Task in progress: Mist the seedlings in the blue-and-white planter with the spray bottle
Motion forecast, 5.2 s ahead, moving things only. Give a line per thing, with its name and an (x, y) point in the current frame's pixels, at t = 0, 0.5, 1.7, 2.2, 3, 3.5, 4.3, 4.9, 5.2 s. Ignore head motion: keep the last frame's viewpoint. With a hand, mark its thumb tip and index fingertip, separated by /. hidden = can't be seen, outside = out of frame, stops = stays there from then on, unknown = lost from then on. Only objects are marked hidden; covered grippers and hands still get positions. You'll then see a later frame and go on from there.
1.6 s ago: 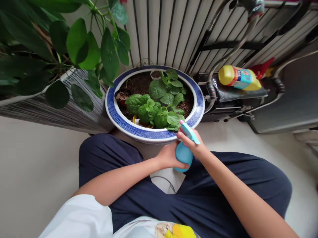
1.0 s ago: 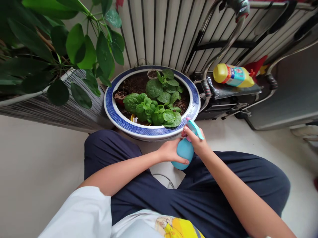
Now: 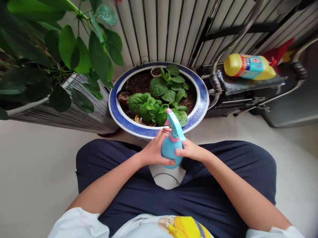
blue spray bottle with pink nozzle: (172, 145) (170, 144) (173, 146) (166, 143) (156, 144) (134, 149) (133, 152) (129, 153) (126, 153)
left hand: (175, 165)/(174, 138) (173, 159)/(171, 136) (178, 139)/(172, 123) (168, 121)/(167, 126) (157, 135)/(151, 123) (135, 144)/(123, 127) (133, 144)/(121, 128) (125, 144)/(116, 127) (121, 145)/(114, 131)
right hand: (175, 153)/(163, 130) (169, 145)/(162, 133) (167, 144)/(167, 137) (161, 140)/(161, 132) (149, 143)/(149, 137) (130, 155)/(127, 144) (128, 155)/(126, 145) (122, 155)/(121, 145) (119, 156)/(118, 146)

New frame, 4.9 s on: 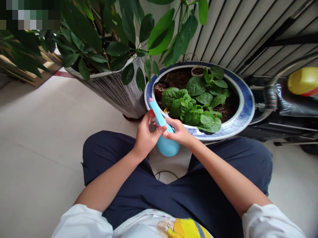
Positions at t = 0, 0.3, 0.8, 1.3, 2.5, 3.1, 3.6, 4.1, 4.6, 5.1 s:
blue spray bottle with pink nozzle: (166, 136) (164, 135) (163, 135) (169, 129) (167, 125) (170, 125) (190, 122) (193, 117) (191, 117) (192, 109)
left hand: (168, 125)/(159, 110) (165, 125)/(157, 112) (168, 124)/(159, 108) (177, 118)/(165, 100) (172, 110)/(164, 98) (179, 114)/(168, 95) (189, 147)/(184, 92) (186, 146)/(188, 104) (187, 146)/(184, 114) (190, 140)/(185, 111)
right hand: (161, 134)/(157, 127) (158, 134)/(154, 127) (158, 133)/(156, 127) (168, 128)/(160, 121) (160, 122)/(161, 120) (166, 122)/(163, 118) (193, 126)/(181, 117) (201, 103)/(206, 68) (192, 85)/(178, 77) (198, 79)/(185, 74)

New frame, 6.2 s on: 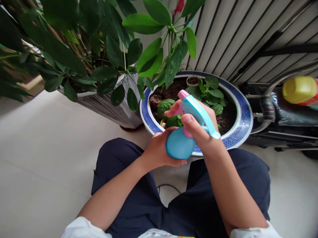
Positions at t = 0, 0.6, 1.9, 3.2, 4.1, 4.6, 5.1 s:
left hand: (185, 162)/(178, 130) (185, 163)/(178, 129) (184, 161)/(178, 130) (179, 159)/(177, 126) (182, 160)/(179, 127) stops
right hand: (181, 116)/(174, 112) (182, 116)/(176, 115) (181, 123)/(174, 107) (193, 112)/(182, 117) (187, 117)/(179, 113) (186, 117)/(180, 113) (184, 116)/(178, 116)

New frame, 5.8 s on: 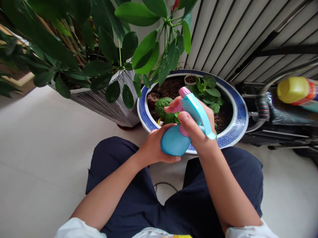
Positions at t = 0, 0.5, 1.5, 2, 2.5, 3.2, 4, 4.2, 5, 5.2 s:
blue spray bottle with pink nozzle: (181, 132) (181, 133) (181, 134) (180, 136) (178, 137) (168, 135) (164, 138) (163, 139) stops
left hand: (179, 159)/(176, 125) (180, 159)/(176, 126) (185, 158)/(182, 130) (185, 160)/(181, 131) (186, 157)/(177, 129) (174, 153)/(169, 127) (172, 156)/(165, 131) (171, 157)/(164, 131) stops
right hand: (178, 114)/(172, 108) (177, 122)/(174, 84) (171, 123)/(170, 99) (167, 127)/(164, 100) (166, 156)/(153, 109) (158, 130)/(153, 119) (154, 135)/(148, 125) (153, 137)/(146, 126) (152, 137)/(145, 127) (153, 137)/(147, 129)

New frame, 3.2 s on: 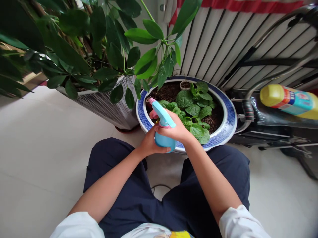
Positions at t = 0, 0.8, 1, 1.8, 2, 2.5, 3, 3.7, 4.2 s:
blue spray bottle with pink nozzle: (165, 132) (162, 135) (161, 136) (160, 137) (160, 138) (156, 134) (150, 133) stops
left hand: (171, 149)/(167, 126) (169, 152)/(163, 130) (168, 153)/(162, 130) (167, 154)/(161, 131) (168, 154)/(161, 132) (153, 138)/(154, 127) (120, 118)/(120, 105) (122, 123)/(119, 103) (123, 122)/(119, 103)
right hand: (157, 128)/(152, 118) (153, 132)/(148, 123) (152, 134)/(146, 124) (151, 134)/(145, 125) (152, 134)/(147, 126) (151, 125)/(151, 115) (147, 130)/(145, 119) stops

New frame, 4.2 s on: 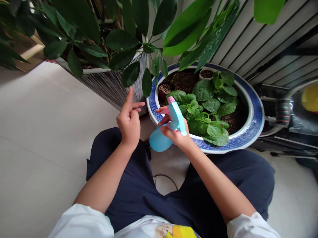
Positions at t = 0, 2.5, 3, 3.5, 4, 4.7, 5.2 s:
blue spray bottle with pink nozzle: (166, 132) (189, 129) (188, 128) (188, 129) (191, 130) (208, 126) (210, 126)
right hand: (162, 128)/(160, 113) (191, 100)/(185, 95) (191, 98)/(186, 100) (190, 100)/(185, 96) (197, 115)/(184, 92) (222, 117)/(200, 97) (230, 111)/(204, 102)

